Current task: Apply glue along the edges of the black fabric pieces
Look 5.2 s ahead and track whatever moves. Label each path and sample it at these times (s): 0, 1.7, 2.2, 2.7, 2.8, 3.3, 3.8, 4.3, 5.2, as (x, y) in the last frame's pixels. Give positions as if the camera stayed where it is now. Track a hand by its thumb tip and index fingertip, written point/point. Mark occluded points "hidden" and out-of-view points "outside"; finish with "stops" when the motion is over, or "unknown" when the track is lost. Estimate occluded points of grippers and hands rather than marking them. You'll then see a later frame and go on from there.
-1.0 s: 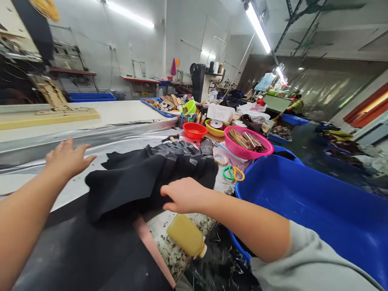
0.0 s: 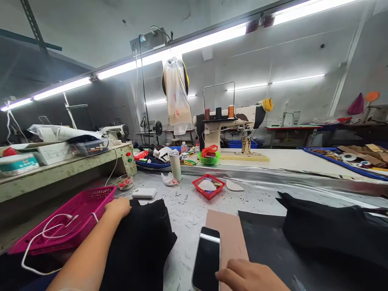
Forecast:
yellow glue squeeze bottle: outside outside outside outside outside (359, 257) (255, 210) (251, 206) (278, 231)
black fabric piece: (139, 242) (204, 274) (244, 267) (262, 284) (264, 285) (261, 277) (261, 272) (266, 279) outside
left hand: (132, 207)/(131, 205) (203, 260)/(212, 239) (244, 222)/(247, 207) (246, 216)/(243, 211) (247, 216)/(244, 212) (243, 218)/(242, 217) (242, 221)/(240, 216) (244, 221)/(241, 215) (245, 219)/(241, 213)

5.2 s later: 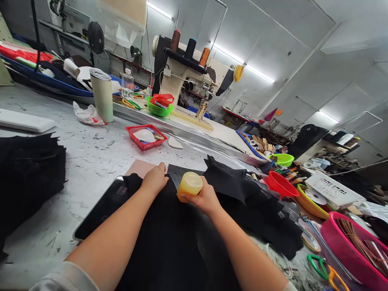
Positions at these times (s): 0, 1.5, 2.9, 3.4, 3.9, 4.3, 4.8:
yellow glue squeeze bottle: (190, 187) (178, 170) (207, 233) (219, 262) (202, 199) (254, 260) (263, 245)
black fabric piece: (167, 238) (164, 237) (157, 259) (157, 256) (156, 252) (159, 237) (152, 217)
glue-stained black mat sheet: (205, 226) (205, 226) (205, 226) (205, 226) (205, 226) (205, 226) (192, 212)
right hand: (183, 195)/(192, 182) (172, 176)/(183, 166) (199, 245)/(207, 222) (210, 277)/(219, 242) (195, 209)/(209, 191) (245, 250)/(246, 249) (186, 179)/(179, 171)

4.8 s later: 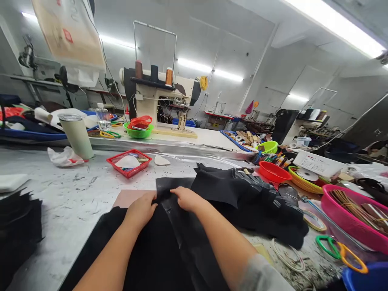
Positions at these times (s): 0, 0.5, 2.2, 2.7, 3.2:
black fabric piece: (149, 251) (152, 231) hidden hidden (172, 155)
glue-stained black mat sheet: (193, 230) (186, 224) (163, 231) (173, 211) hidden
right hand: (177, 198)/(169, 191) (170, 195)/(169, 191) (194, 240)/(192, 219) (193, 200)/(188, 194) (223, 212)/(210, 194)

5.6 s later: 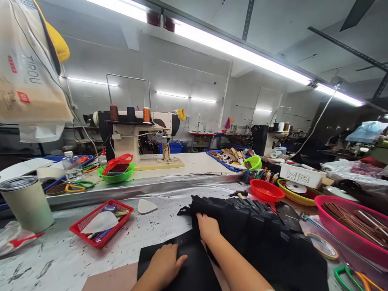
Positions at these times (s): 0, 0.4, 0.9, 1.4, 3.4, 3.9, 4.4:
glue-stained black mat sheet: (188, 271) (179, 252) (192, 265) (190, 259) outside stops
left hand: (185, 255)/(179, 251) (183, 262)/(179, 252) (186, 264)/(181, 251) (182, 264)/(179, 252) outside outside unknown
right hand: (194, 226)/(195, 219) (188, 247)/(184, 248) (185, 241)/(186, 248) (178, 239)/(182, 243) unknown

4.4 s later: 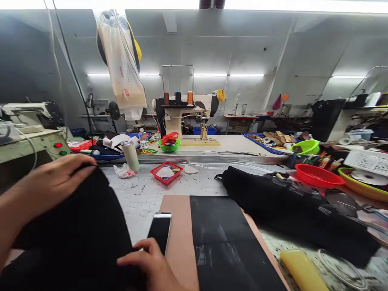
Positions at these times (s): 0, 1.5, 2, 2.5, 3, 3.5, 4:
yellow glue squeeze bottle: (304, 272) (233, 198) (200, 189) (203, 191) (218, 207) (238, 232) (266, 261)
black fabric piece: (76, 238) (200, 250) (207, 246) (207, 252) (207, 259) (206, 265) (207, 269)
right hand: outside/(118, 267) (232, 203)/(233, 195) (198, 196)/(203, 186) (202, 198)/(206, 187) (217, 215)/(219, 200) (237, 246)/(236, 224) (265, 281)/(261, 250)

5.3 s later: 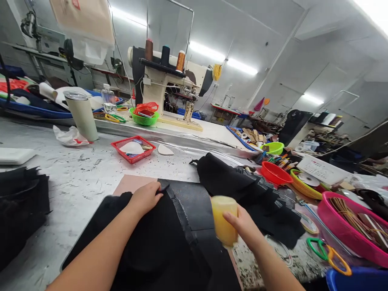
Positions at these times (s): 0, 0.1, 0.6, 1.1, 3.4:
yellow glue squeeze bottle: (224, 220) (253, 247) (262, 250) (262, 250) hidden
black fabric piece: (155, 247) (156, 252) (174, 218) (195, 178) hidden
black fabric piece: (21, 210) (21, 210) (21, 210) hidden outside
left hand: (160, 193)/(159, 194) (165, 203)/(164, 203) unknown
right hand: (221, 207)/(217, 202) (239, 231)/(245, 235) (235, 265)/(219, 227) unknown

